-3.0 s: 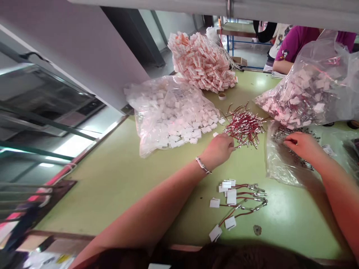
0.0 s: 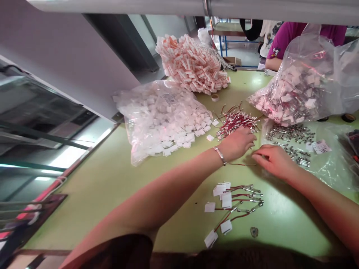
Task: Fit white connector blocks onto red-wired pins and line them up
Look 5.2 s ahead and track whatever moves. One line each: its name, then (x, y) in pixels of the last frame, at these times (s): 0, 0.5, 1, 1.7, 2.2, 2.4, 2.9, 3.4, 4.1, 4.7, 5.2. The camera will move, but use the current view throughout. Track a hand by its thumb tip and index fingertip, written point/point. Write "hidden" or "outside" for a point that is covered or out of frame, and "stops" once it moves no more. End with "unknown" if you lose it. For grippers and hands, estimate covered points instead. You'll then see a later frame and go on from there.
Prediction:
red wire with metal ends: hidden hidden hidden hidden (236, 154) (235, 153) (246, 150) (247, 152) (246, 153) (240, 173) (240, 173)
small metal pin: hidden hidden hidden hidden hidden (277, 134) (252, 149) (251, 151) (249, 152) (252, 169) (252, 169)
left hand: (252, 144)/(253, 142) (227, 144)/(233, 147) (235, 132)/(238, 130) (235, 120)/(239, 112) (235, 147)/(236, 148) (236, 144)/(239, 147) (247, 151)/(248, 160) (247, 153)/(249, 161) (243, 153)/(242, 157) (238, 137)/(238, 140) (225, 127)/(226, 128)
right hand: (255, 155)/(254, 160) (279, 139)/(279, 141) (281, 140)/(282, 139) (282, 141)/(279, 137) (280, 138)/(278, 138) (276, 137)/(278, 138) (255, 147)/(252, 148) (252, 151)/(252, 152) (250, 154)/(251, 158) (281, 137)/(279, 138) (272, 138)/(268, 138)

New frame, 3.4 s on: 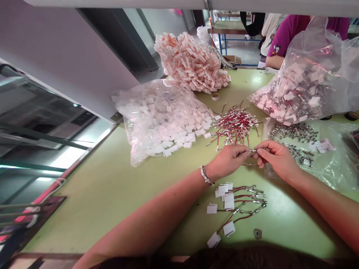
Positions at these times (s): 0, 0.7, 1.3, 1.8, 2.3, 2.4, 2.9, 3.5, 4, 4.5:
red wire with metal ends: (250, 152) (249, 153) (243, 173) stops
red wire with metal ends: hidden hidden hidden (225, 129) (233, 136) (241, 144) (247, 151) (240, 158) (240, 170) (240, 170)
small metal pin: (255, 151) (252, 152) (256, 169) stops
small metal pin: hidden hidden hidden hidden (258, 145) (255, 148) (252, 149) (251, 160) stops
left hand: (250, 153)/(251, 160) (245, 152)/(245, 157) (240, 136)/(240, 139) (227, 126)/(228, 127) (231, 136)/(236, 137) (240, 143)/(244, 146) (248, 150)/(249, 156) (241, 150)/(242, 152) (238, 141)/(237, 144) (244, 146)/(245, 151)
right hand: (255, 151)/(255, 151) (253, 154)/(254, 158) (284, 136)/(282, 137) (274, 137)/(271, 137) (261, 148)/(256, 148) (258, 149)/(253, 150) (255, 151)/(250, 153) (253, 162)/(252, 166) (281, 138)/(280, 139) (269, 141)/(268, 142)

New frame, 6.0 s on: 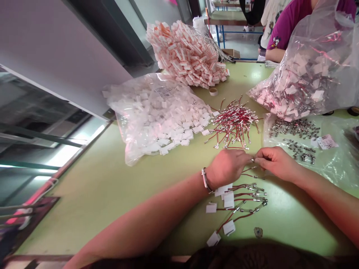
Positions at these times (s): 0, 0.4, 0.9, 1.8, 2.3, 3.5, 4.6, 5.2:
red wire with metal ends: (250, 160) (234, 166) (234, 166) (234, 166) (234, 166) hidden hidden hidden
left hand: (249, 160)/(251, 162) (224, 140)/(226, 143) (232, 146)/(230, 147) (232, 131)/(232, 134) (242, 142)/(245, 144) (248, 157)/(245, 143) (203, 130)/(205, 128) (207, 135)/(208, 129)
right hand: (255, 160)/(258, 167) (254, 160)/(251, 162) (281, 134)/(279, 136) (279, 134)/(278, 134) (259, 145)/(257, 145) (262, 146)/(260, 148) (264, 137)/(262, 137) (249, 145)/(249, 150)

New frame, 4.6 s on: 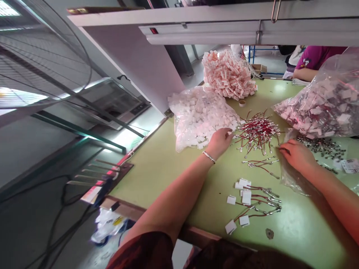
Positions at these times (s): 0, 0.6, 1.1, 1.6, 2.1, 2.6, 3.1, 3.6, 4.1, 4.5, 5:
white connector block: (231, 133) (234, 134) (255, 154) (255, 156) (257, 162) (256, 190) stops
white connector block: hidden hidden hidden hidden hidden hidden (218, 141) (230, 146) (244, 163) stops
left hand: (232, 134)/(232, 133) (235, 138)/(236, 134) (255, 156)/(259, 152) (254, 155)/(257, 153) (259, 162)/(260, 162) (255, 183)/(255, 185) (219, 142)/(221, 140) (228, 149)/(229, 148) (248, 158)/(248, 158) (249, 158)/(248, 160) (251, 161)/(248, 162)
right hand: (284, 149)/(281, 148) (270, 153)/(269, 158) (269, 157)/(267, 160) (270, 158)/(267, 162) (264, 162)/(264, 167) (260, 164)/(262, 167) (266, 158)/(264, 158) (267, 159)/(265, 162) (260, 161)/(258, 163) (261, 161)/(260, 165) (261, 162)/(261, 167)

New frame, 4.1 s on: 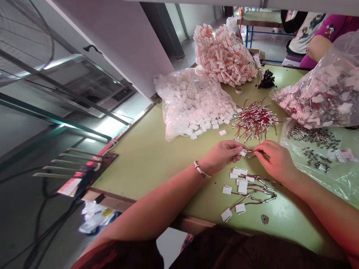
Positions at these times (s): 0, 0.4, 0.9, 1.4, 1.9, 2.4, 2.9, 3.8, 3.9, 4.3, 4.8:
white connector block: (243, 152) (243, 152) (245, 153) (244, 160) (245, 161) (241, 174) stops
white connector block: (223, 132) (223, 132) (223, 132) (223, 132) (223, 132) (223, 132) (223, 132) (240, 146) (242, 149) (241, 150) (247, 160)
left hand: (244, 148)/(245, 149) (245, 148)/(244, 150) (248, 152)/(245, 152) (249, 159)/(247, 159) (249, 160)/(248, 160) (249, 162)/(247, 162) (236, 149)/(234, 153) (241, 149)/(241, 142) (243, 151)/(242, 143) (243, 152)/(242, 147) (250, 162)/(248, 160)
right hand: (257, 151)/(255, 154) (258, 152)/(257, 155) (259, 152)/(258, 157) (254, 159)/(251, 161) (253, 161)/(251, 163) (253, 162)/(251, 164) (252, 149)/(251, 152) (256, 149)/(257, 156) (256, 150)/(257, 158) (255, 154)/(260, 162) (252, 157)/(256, 164)

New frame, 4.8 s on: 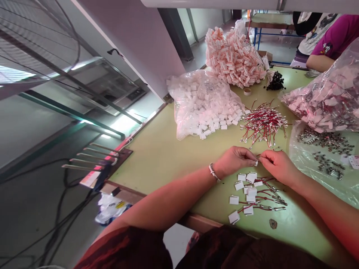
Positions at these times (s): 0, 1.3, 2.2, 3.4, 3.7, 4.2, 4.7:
white connector block: (256, 162) (249, 174) (249, 174) (249, 174) (249, 174) hidden hidden
white connector block: hidden (241, 139) (249, 150) (254, 159) (253, 158) (250, 168) (250, 168)
white connector block: hidden hidden hidden hidden hidden (210, 132) (249, 152)
left hand: (258, 164)/(256, 162) (241, 139)/(242, 137) (251, 152)/(252, 148) (257, 162)/(255, 158) (243, 147)/(240, 140) (213, 133)/(214, 130) (251, 156)/(253, 149)
right hand: (260, 159)/(264, 166) (264, 153)/(266, 158) (261, 158)/(264, 165) (256, 162)/(262, 170) (255, 165)/(262, 172) (266, 155)/(266, 157) (262, 156)/(264, 160)

